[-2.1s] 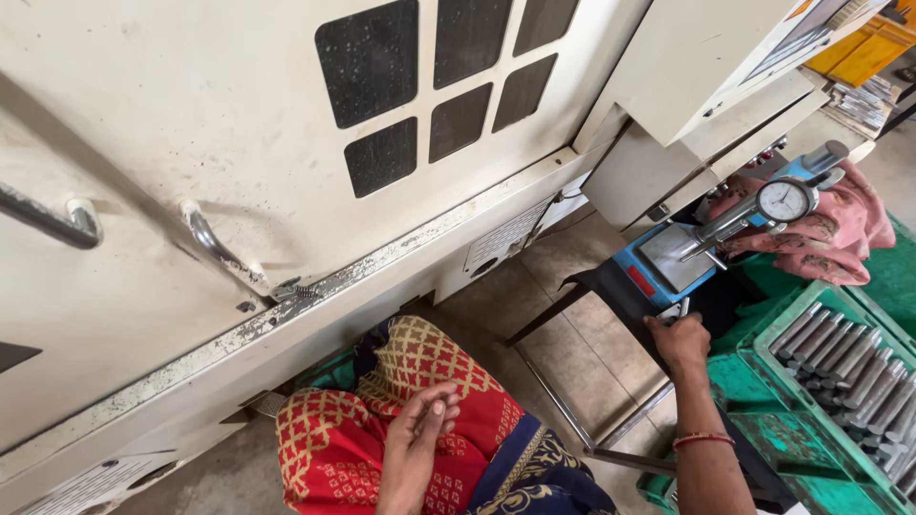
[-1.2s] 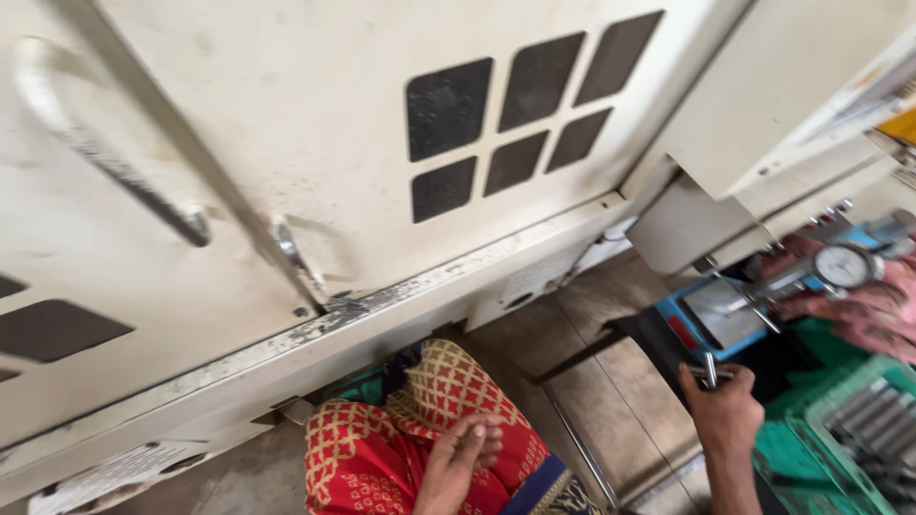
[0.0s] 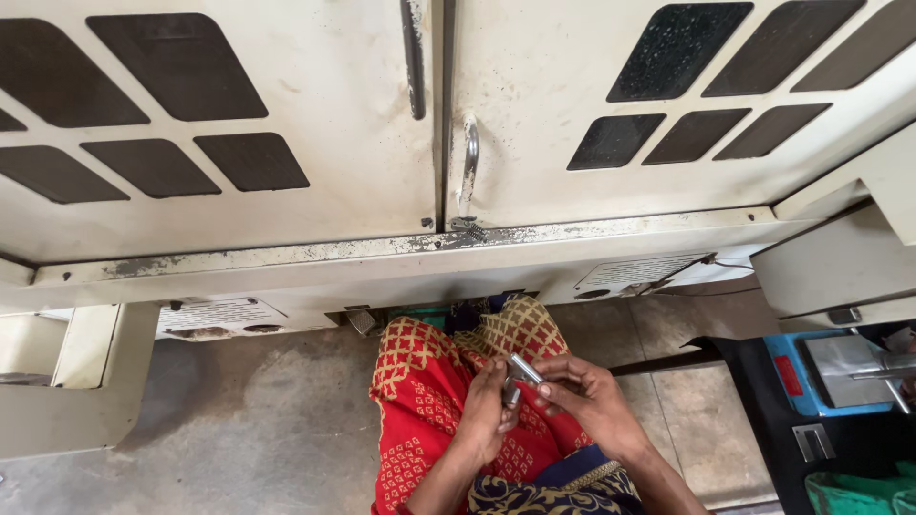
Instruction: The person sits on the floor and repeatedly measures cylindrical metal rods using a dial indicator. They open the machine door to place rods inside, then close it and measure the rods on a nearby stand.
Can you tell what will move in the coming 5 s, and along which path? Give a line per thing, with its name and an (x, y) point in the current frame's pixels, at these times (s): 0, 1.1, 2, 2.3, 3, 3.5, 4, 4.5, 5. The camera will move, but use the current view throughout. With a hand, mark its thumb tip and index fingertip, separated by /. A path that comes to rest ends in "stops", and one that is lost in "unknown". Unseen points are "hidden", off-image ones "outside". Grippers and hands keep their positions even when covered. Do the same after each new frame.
machined steel rod: (528, 372) (505, 378) (505, 383) (554, 370) outside hidden hidden hidden hidden
flat metal snap gauge: (510, 389) (505, 372) (503, 377) (489, 396) (438, 393) (457, 407) (612, 401) (718, 412) (832, 425)
left hand: (497, 361)/(514, 360) (489, 352)/(506, 356) (492, 356)/(507, 364) (478, 367)/(493, 370) (431, 379)/(446, 377) (447, 384)/(458, 385) (602, 396)/(613, 381) (612, 446)/(605, 395) (528, 425)/(534, 418)
right hand: (543, 387)/(534, 369) (495, 393)/(496, 390) (498, 402)/(506, 390) (543, 379)/(547, 364) outside outside outside/(914, 478) (767, 417)/(766, 405) (821, 440)/(837, 435)

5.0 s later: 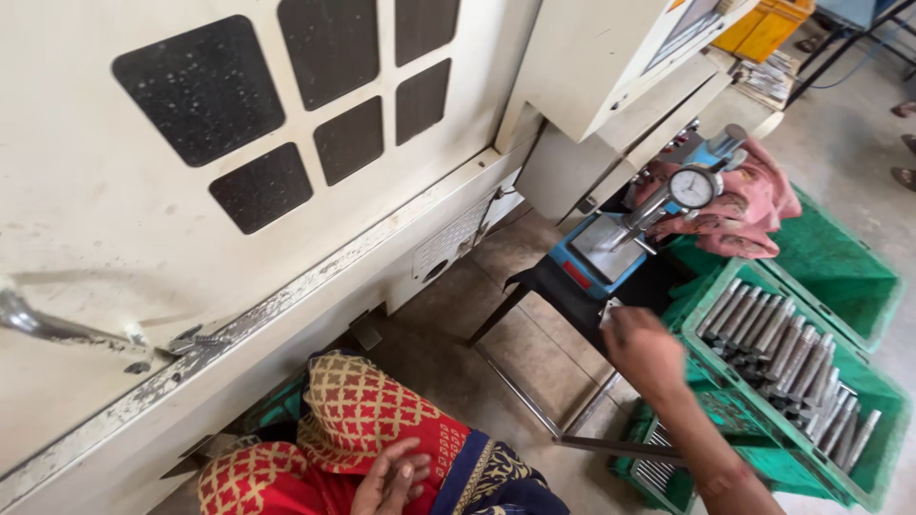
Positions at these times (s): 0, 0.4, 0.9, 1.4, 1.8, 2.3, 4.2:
dull steel rod: hidden hidden hidden hidden hidden (592, 368) (347, 446)
left hand: (406, 459)/(412, 445) (410, 451)/(420, 438) (405, 446)/(417, 434) (410, 440)/(423, 428) (415, 438)/(429, 428) (468, 427)/(472, 404) (356, 418)/(376, 416)
right hand: (612, 325)/(619, 315) (744, 345)/(765, 314) (744, 340)/(756, 321) (734, 348)/(741, 321) (739, 328)/(744, 315) (637, 348)/(617, 343) (597, 316)/(586, 300)

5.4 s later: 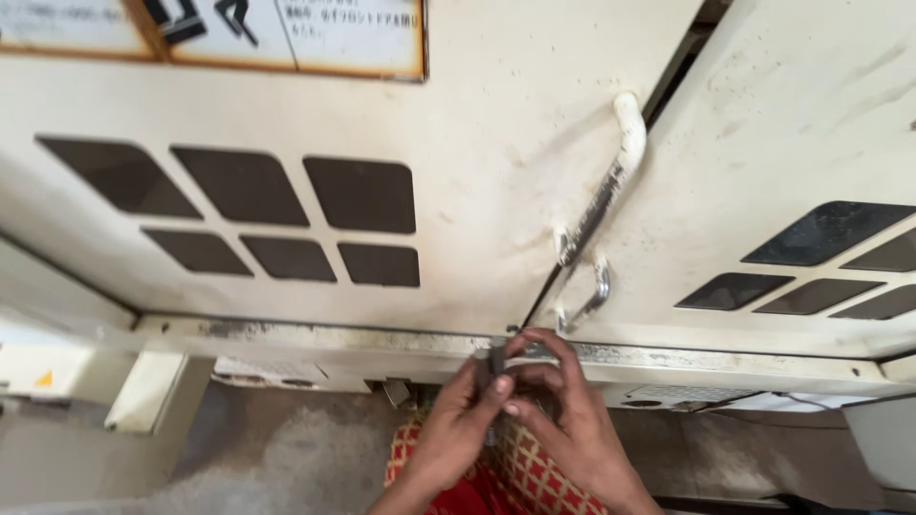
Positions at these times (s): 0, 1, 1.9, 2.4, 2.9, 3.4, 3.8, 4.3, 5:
cream sliding door with long handle: (379, 200) (444, 201) (399, 189) (246, 184) (27, 141) outside outside outside hidden
cream sliding door with short handle: (773, 215) outside (886, 210) (846, 199) (808, 194) (728, 225) (752, 223) (789, 220) (782, 234)
dull steel rod: (487, 379) (641, 271) (565, 266) (395, 251) (191, 224) (301, 77) (222, 86) (367, 167) (603, 481)
steel rod: hidden (715, 345) (652, 326) (652, 312) (643, 294) (652, 298) (659, 301) (668, 305) (637, 439)
machined steel rod: hidden hidden hidden hidden hidden hidden hidden (401, 166) (586, 429)
left hand: (505, 377)/(514, 348) (675, 267)/(669, 288) (598, 276)/(590, 292) (417, 237)/(440, 242) (200, 187)/(240, 184) (285, 78)/(288, 80) (267, 79)/(267, 85) (390, 154)/(391, 150) (606, 410)/(621, 419)
right hand: (512, 402)/(530, 329) (716, 333)/(672, 313) (659, 336)/(626, 325) (647, 320)/(619, 312) (634, 299)/(613, 292) (646, 292)/(625, 281) (642, 262)/(621, 253) (647, 288)/(630, 274) (642, 462)/(644, 427)

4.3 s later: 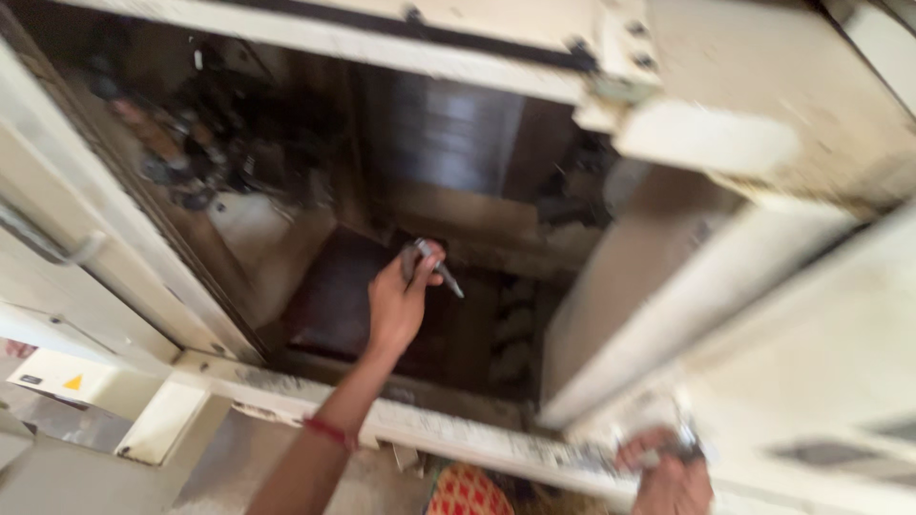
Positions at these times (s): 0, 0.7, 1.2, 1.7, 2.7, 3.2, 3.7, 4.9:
cream sliding door with short handle: (816, 386) (811, 404) stops
dull steel rod: (409, 266) outside outside outside hidden hidden hidden hidden
steel rod: (687, 451) outside outside outside hidden hidden hidden outside
machined steel rod: (439, 269) outside outside outside outside outside outside outside
left hand: (431, 258)/(434, 253) outside outside outside outside outside unknown
right hand: (665, 428)/(649, 408) outside outside outside outside outside outside outside

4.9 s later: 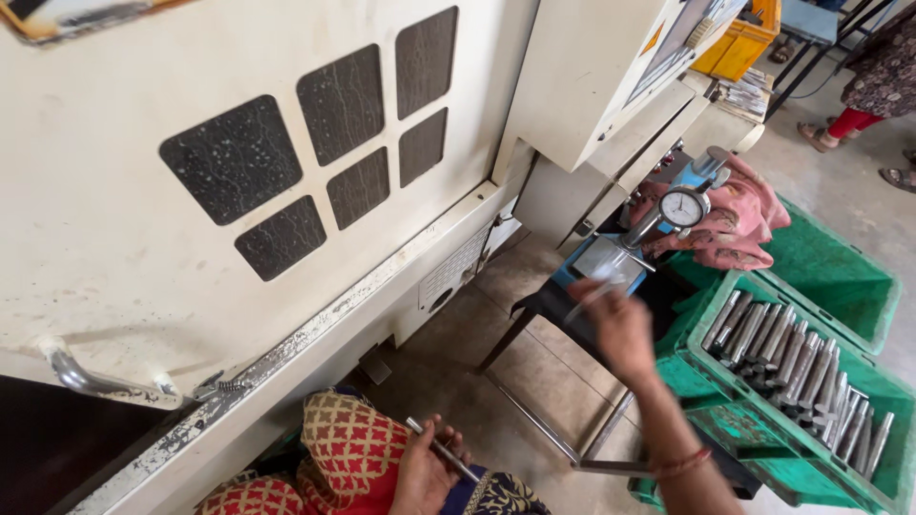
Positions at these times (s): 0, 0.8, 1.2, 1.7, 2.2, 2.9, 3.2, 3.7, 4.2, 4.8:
machined steel rod: (594, 296) (626, 269) (626, 271) (627, 267) (628, 268) (627, 264) (630, 263) (629, 265) (656, 302) (625, 319)
right hand: (591, 299)/(583, 294) (609, 278)/(623, 276) (609, 279)/(622, 279) (610, 277)/(624, 277) (615, 273)/(627, 273) (619, 269)/(629, 268) (620, 271)/(631, 270) (617, 267)/(637, 266) (637, 305)/(628, 309) (618, 320)/(633, 319)

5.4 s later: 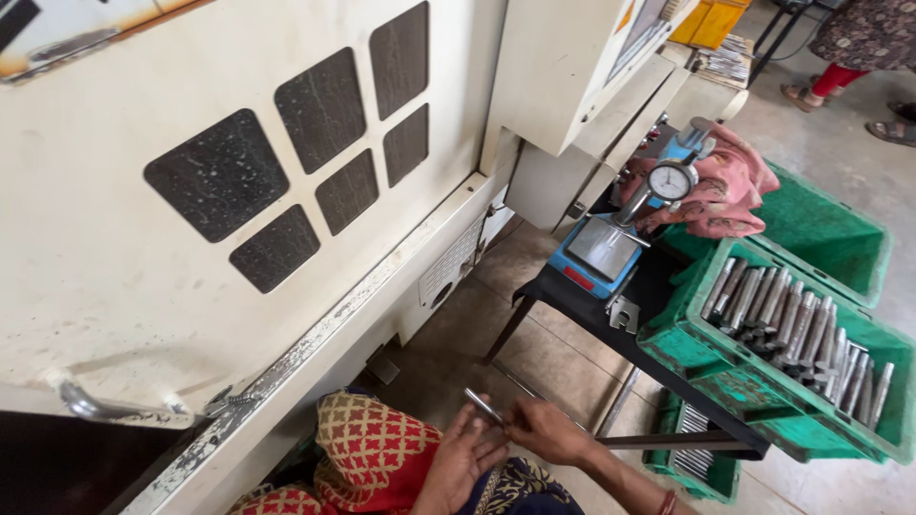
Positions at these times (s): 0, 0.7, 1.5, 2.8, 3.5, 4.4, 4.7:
cream sliding door with short handle: (215, 215) (215, 215) (224, 195) (340, 118) (309, 133) (342, 77) (351, 114)
steel rod: (488, 409) (623, 308) (632, 300) (632, 300) (632, 300) hidden hidden
dull steel rod: hidden hidden hidden (773, 323) (749, 303) (247, 477) outside
left hand: (477, 421)/(485, 404) (380, 409)/(389, 397) (138, 407)/(108, 396) (311, 297)/(307, 270) (290, 325)/(276, 287) (268, 464)/(273, 442) (187, 510)/(199, 490)
right hand: (507, 434)/(511, 427) (622, 307)/(621, 305) (734, 323)/(747, 295) (769, 336)/(769, 312) (740, 312)/(739, 294) (298, 356)/(288, 339) (312, 247)/(330, 225)

